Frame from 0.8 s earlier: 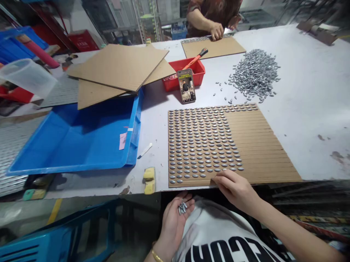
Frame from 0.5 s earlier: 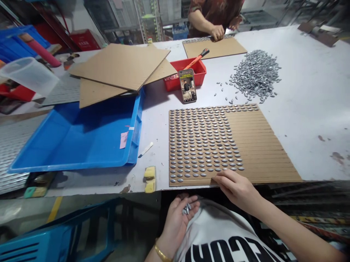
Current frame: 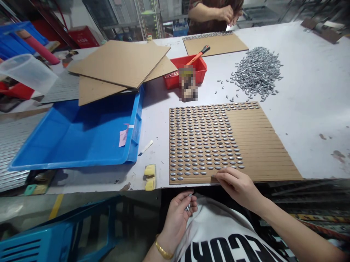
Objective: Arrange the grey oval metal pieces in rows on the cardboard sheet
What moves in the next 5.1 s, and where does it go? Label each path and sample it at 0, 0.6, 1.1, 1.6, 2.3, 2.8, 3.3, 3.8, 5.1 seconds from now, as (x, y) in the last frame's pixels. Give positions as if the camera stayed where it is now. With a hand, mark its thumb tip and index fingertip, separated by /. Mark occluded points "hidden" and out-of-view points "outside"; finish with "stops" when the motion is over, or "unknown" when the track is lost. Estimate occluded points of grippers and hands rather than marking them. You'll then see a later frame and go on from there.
handful of grey oval metal pieces: (188, 207) (190, 210) (193, 212) (196, 214) (197, 192) (203, 197) (209, 201) (204, 192) (211, 168)
left hand: (191, 197)/(192, 194) (194, 198)/(193, 195) (195, 198)/(194, 195) (201, 200)/(200, 198) (210, 189)/(207, 188) (212, 188)/(216, 187) (212, 190)/(213, 188) (198, 178)/(207, 177) (212, 151)/(216, 152)
right hand: (222, 179)/(215, 179) (222, 180)/(216, 179) (222, 180)/(216, 180) (218, 177)/(210, 175) (219, 192)/(213, 188) (225, 189)/(219, 186) (227, 178)/(218, 175) (226, 179)/(218, 175) (234, 173)/(229, 169)

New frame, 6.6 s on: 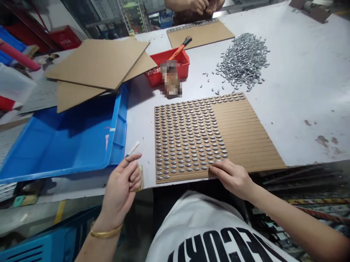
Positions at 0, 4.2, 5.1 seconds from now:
right hand: (220, 173)/(210, 170) (121, 207)/(117, 207) (251, 172)/(247, 173)

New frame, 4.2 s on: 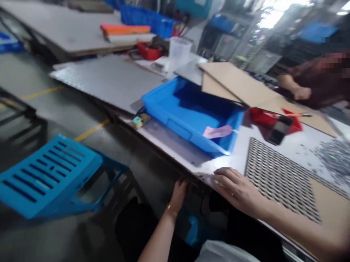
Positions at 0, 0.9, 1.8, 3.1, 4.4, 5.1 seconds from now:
handful of grey oval metal pieces: hidden hidden (333, 251) outside outside outside
grey oval metal piece: hidden hidden hidden hidden outside (335, 244)
right hand: (222, 188)/(215, 184) outside outside/(339, 243) outside outside outside/(340, 246)

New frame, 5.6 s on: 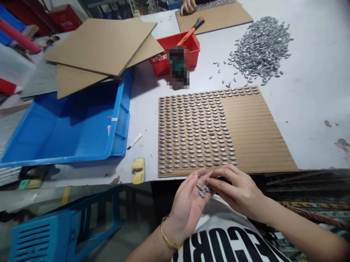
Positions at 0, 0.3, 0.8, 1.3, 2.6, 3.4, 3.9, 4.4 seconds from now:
handful of grey oval metal pieces: (202, 189) (185, 202) (161, 196) hidden (166, 203) (168, 201) (170, 197) hidden
left hand: (196, 176)/(205, 172) (184, 191)/(188, 183) (171, 192)/(172, 192) (166, 190)/(169, 190) (166, 191)/(170, 188) (167, 188)/(172, 185) (161, 182)/(172, 178) (178, 189)/(182, 184)
right hand: (218, 188)/(208, 183) (199, 199)/(193, 199) (182, 194)/(173, 194) (181, 181)/(171, 177) (190, 183)/(181, 180) (189, 177)/(178, 175) (181, 194)/(171, 190) (193, 197)/(186, 197)

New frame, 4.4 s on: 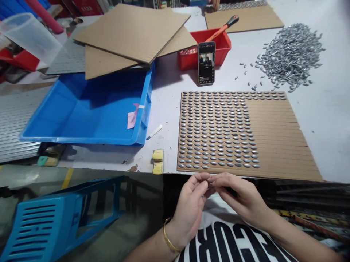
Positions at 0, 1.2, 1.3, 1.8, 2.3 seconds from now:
left hand: (204, 181)/(209, 178) (198, 174)/(205, 175) (193, 171)/(203, 171) (198, 172)/(209, 169) (200, 172)/(208, 169)
right hand: (221, 191)/(214, 190) (219, 171)/(212, 170) (221, 175)/(213, 171) (225, 196)/(216, 197) (229, 186)/(221, 184)

